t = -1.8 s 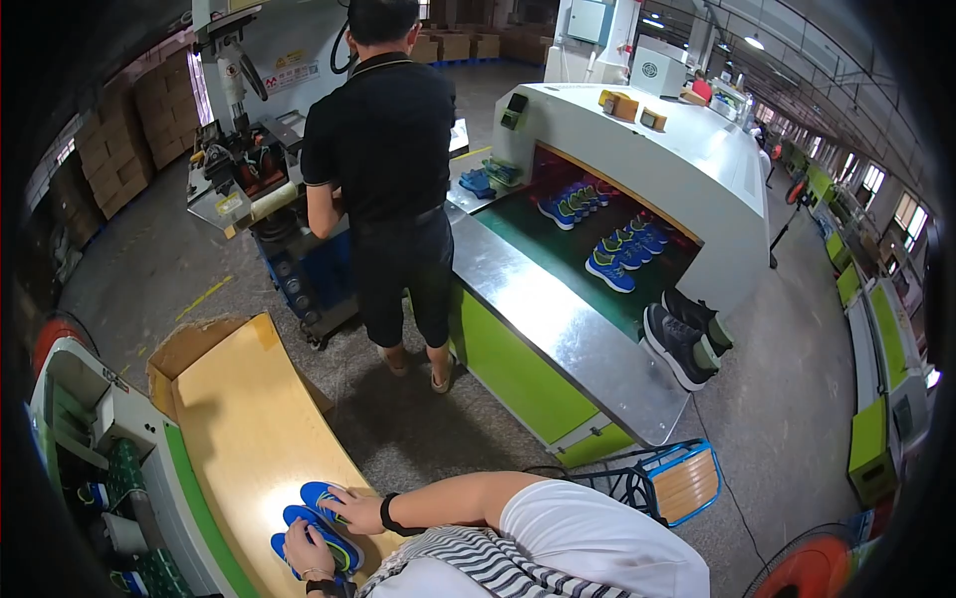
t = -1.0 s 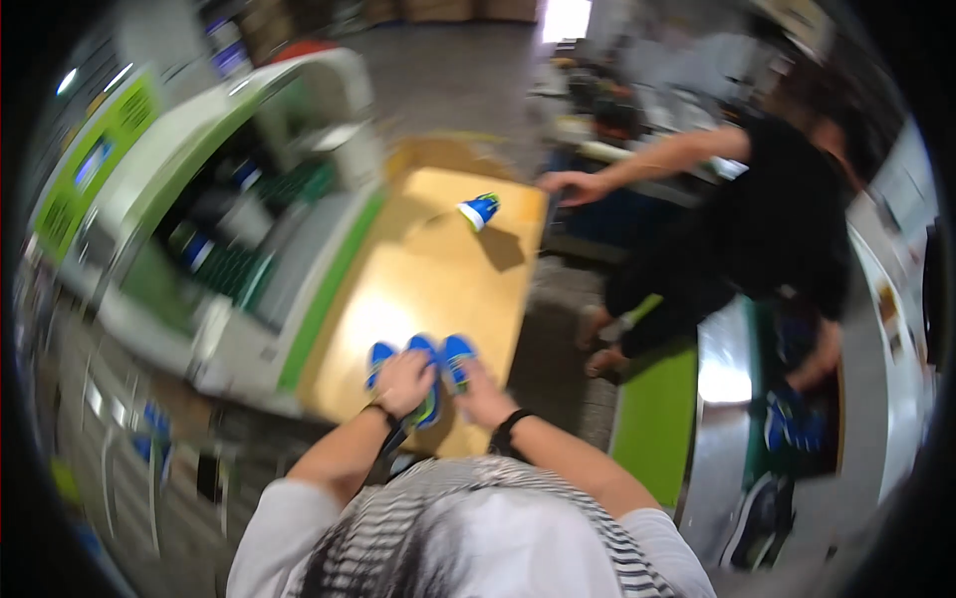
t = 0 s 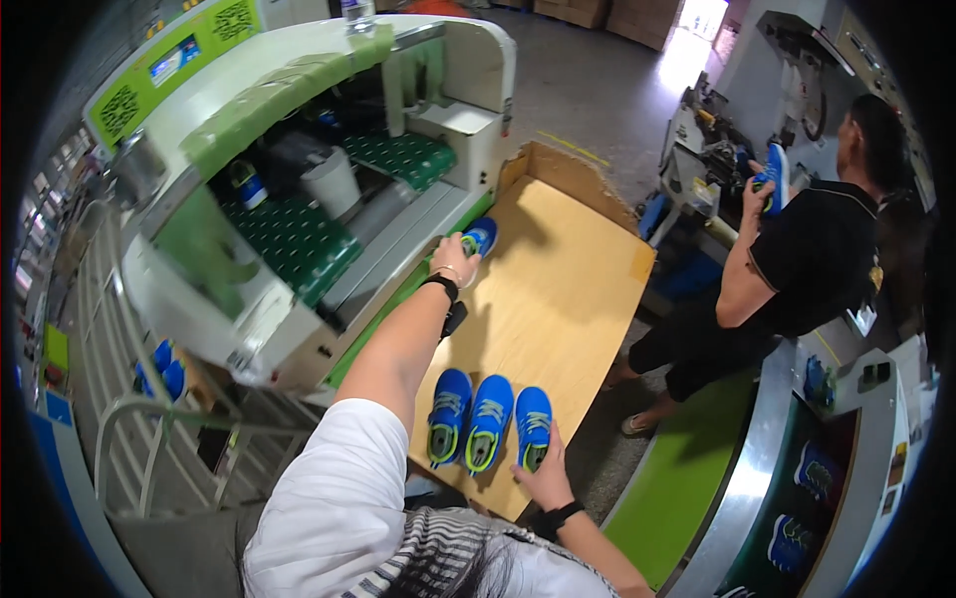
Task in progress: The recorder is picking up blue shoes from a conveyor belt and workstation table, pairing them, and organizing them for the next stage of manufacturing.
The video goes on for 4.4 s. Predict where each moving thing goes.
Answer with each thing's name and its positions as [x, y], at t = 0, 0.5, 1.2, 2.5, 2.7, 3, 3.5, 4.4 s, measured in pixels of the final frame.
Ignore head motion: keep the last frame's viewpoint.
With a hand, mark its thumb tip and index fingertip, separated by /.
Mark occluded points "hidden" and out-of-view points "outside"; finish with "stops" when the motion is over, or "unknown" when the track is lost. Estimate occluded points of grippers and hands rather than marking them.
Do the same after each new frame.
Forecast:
blue sneaker with lime trim: [533, 428] [538, 311] [336, 141] stops
blue sneaker with lime trim: [476, 239] [461, 301] [262, 219] stops
blue sneaker with lime trim: [488, 423] [488, 423] [488, 423] [521, 426] [522, 429] [518, 427] [520, 425] hidden
blue sneaker with lime trim: hidden hidden hidden [438, 287] [455, 288] [446, 329] [442, 414] [440, 406]
left hand: [478, 259]/[458, 233] [469, 329]/[448, 295] [455, 347]/[431, 297] [441, 299]/[404, 296] [466, 313]/[428, 289] [443, 359]/[427, 311] [466, 426]/[436, 395] [507, 429]/[496, 403]
right hand: [514, 469]/[559, 423] [550, 358]/[585, 324] [468, 338]/[474, 292] [509, 458]/[529, 418] [509, 462]/[531, 422] [504, 458]/[524, 418] [515, 445]/[532, 403] unknown

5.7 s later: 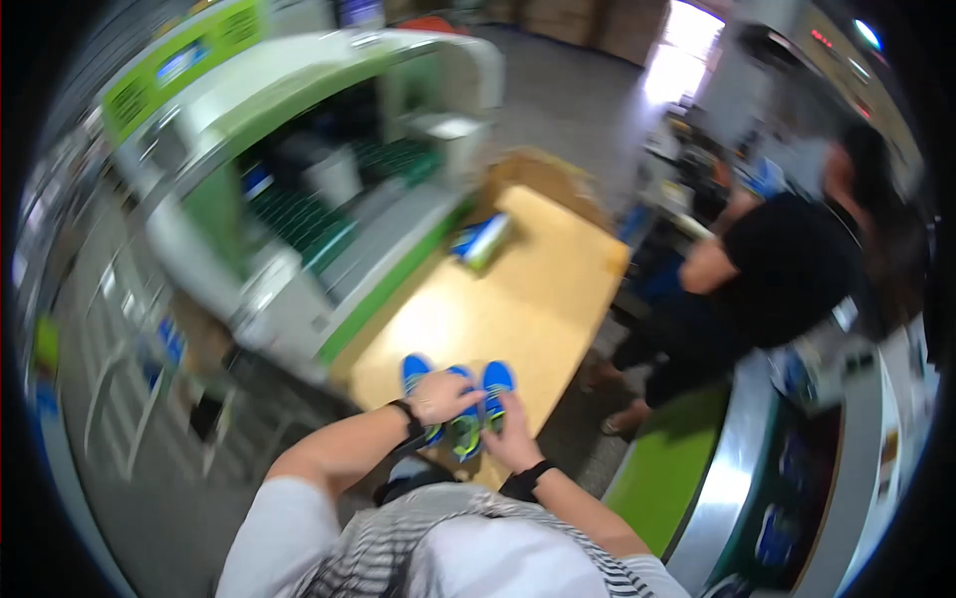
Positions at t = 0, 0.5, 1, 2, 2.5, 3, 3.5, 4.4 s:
blue sneaker with lime trim: [481, 239] [470, 243] [440, 276] [386, 336] stops
left hand: [482, 400]/[469, 393] [457, 261]/[439, 231] [423, 294]/[418, 256] [400, 342]/[381, 325] [390, 335]/[381, 323] stops
right hand: [484, 433]/[503, 394] [468, 438]/[494, 396] [468, 435]/[495, 395] [500, 591]/[506, 595] [497, 596]/outside outside outside [487, 597]/[486, 597]

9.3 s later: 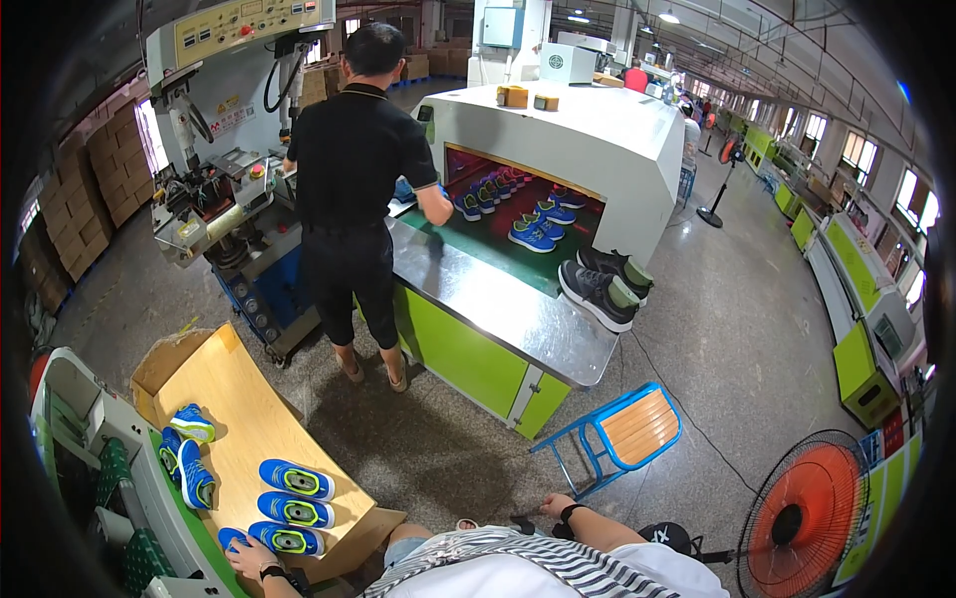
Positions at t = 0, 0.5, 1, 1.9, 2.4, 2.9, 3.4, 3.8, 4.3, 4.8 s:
right hand: [535, 511]/[542, 507] [538, 511]/[543, 508] [538, 512]/[543, 508] [539, 512]/[543, 509] [539, 512]/[543, 508] [537, 512]/[543, 510] [538, 513]/[543, 512] [513, 476]/[514, 472] [326, 487]/[309, 455] [341, 497]/[327, 459]

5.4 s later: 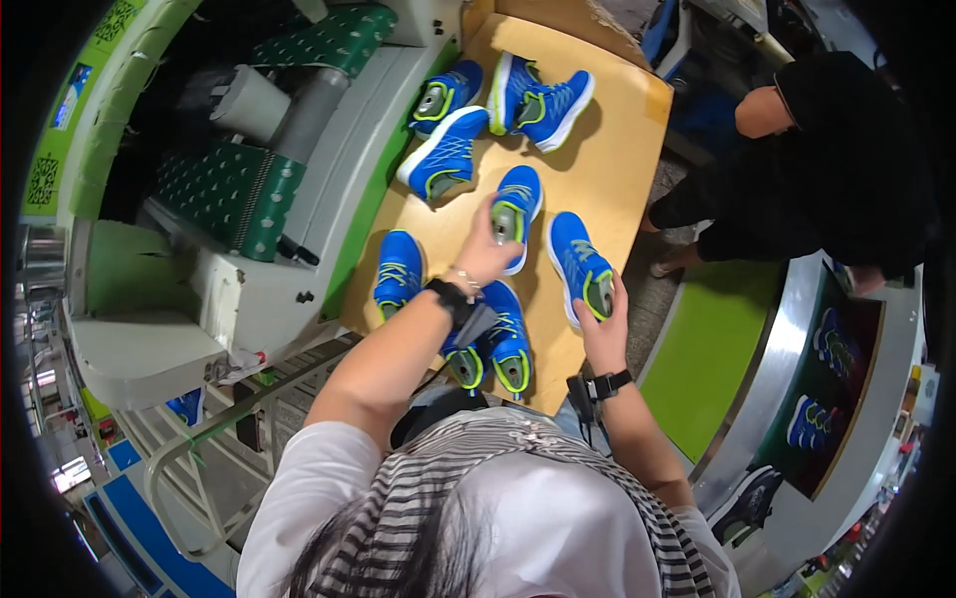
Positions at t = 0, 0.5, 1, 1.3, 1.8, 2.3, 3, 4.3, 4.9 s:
blue sneaker with lime trim: [581, 269] [324, 26] [278, 37] [278, 37] [278, 37] [278, 37] [278, 37] [278, 37] hidden
blue sneaker with lime trim: [506, 338] [506, 338] [506, 338] [506, 338] [506, 338] [506, 338] [506, 338] [229, 186] [202, 176]
blue sneaker with lime trim: [444, 155] [444, 155] [444, 155] [460, 156] [461, 192] [427, 207] stops
blue sneaker with lime trim: [512, 93] [512, 93] [512, 93] [512, 93] [512, 93] [520, 96] [577, 262] [296, 46] [277, 44]
blue sneaker with lime trim: [512, 214] [196, 206] [193, 178] stops
blue sneaker with lime trim: [556, 111] [556, 111] [575, 101] [572, 206] [539, 213] [466, 203] stops
blue sneaker with lime trim: hidden hidden hidden hidden hidden hidden [536, 147] [536, 147] [574, 183]
left hand: [519, 248]/[496, 194] [246, 198]/[189, 230] [408, 225]/[374, 178] [460, 206]/[435, 143] [472, 230]/[435, 189] [453, 278]/[430, 237] [499, 220]/[500, 191] [267, 193]/[202, 201] [461, 273]/[445, 229]
right hand: [579, 304]/[614, 271] [367, 70]/[384, 5] [550, 132]/[597, 98] [570, 252]/[594, 200] [524, 254]/[560, 214] [520, 131]/[548, 99] [583, 316]/[598, 287] [342, 54]/[325, 8] [584, 214]/[612, 173]

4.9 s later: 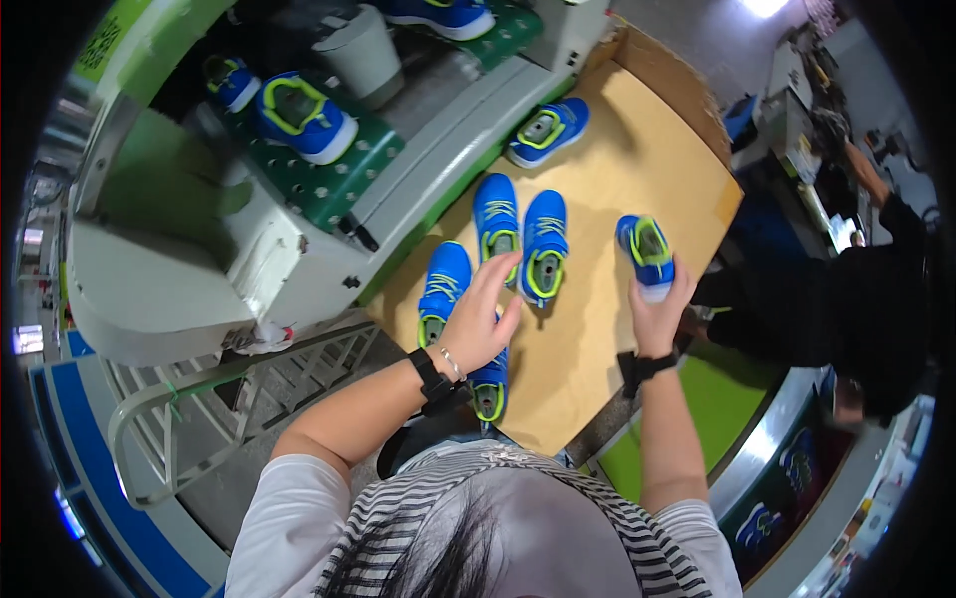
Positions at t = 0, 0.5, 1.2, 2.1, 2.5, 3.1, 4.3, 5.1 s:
blue sneaker with lime trim: [497, 224] [497, 224] [497, 224] [497, 224] [500, 228] [471, 235] [340, 146] [319, 138]
blue sneaker with lime trim: [544, 245] [566, 288] [341, 168] [300, 121] stops
blue sneaker with lime trim: [645, 254] [628, 308] [596, 170] [426, 8] stops
blue sneaker with lime trim: hidden hidden hidden [582, 248] [561, 250] [553, 334] [437, 3] [437, 3]
left hand: [518, 305]/[518, 257] [568, 331]/[565, 278] [359, 172]/[282, 160] [476, 260]/[461, 209] [516, 267]/[496, 212] [469, 276]/[438, 208] [340, 145]/[292, 153] [543, 185]/[536, 139]
right hand: [638, 283]/[677, 255] [597, 342]/[646, 320] [611, 233]/[652, 194] [600, 263]/[616, 242] [543, 271]/[561, 231] [558, 373]/[583, 331] [501, 60]/[543, 26] [603, 357]/[623, 329]

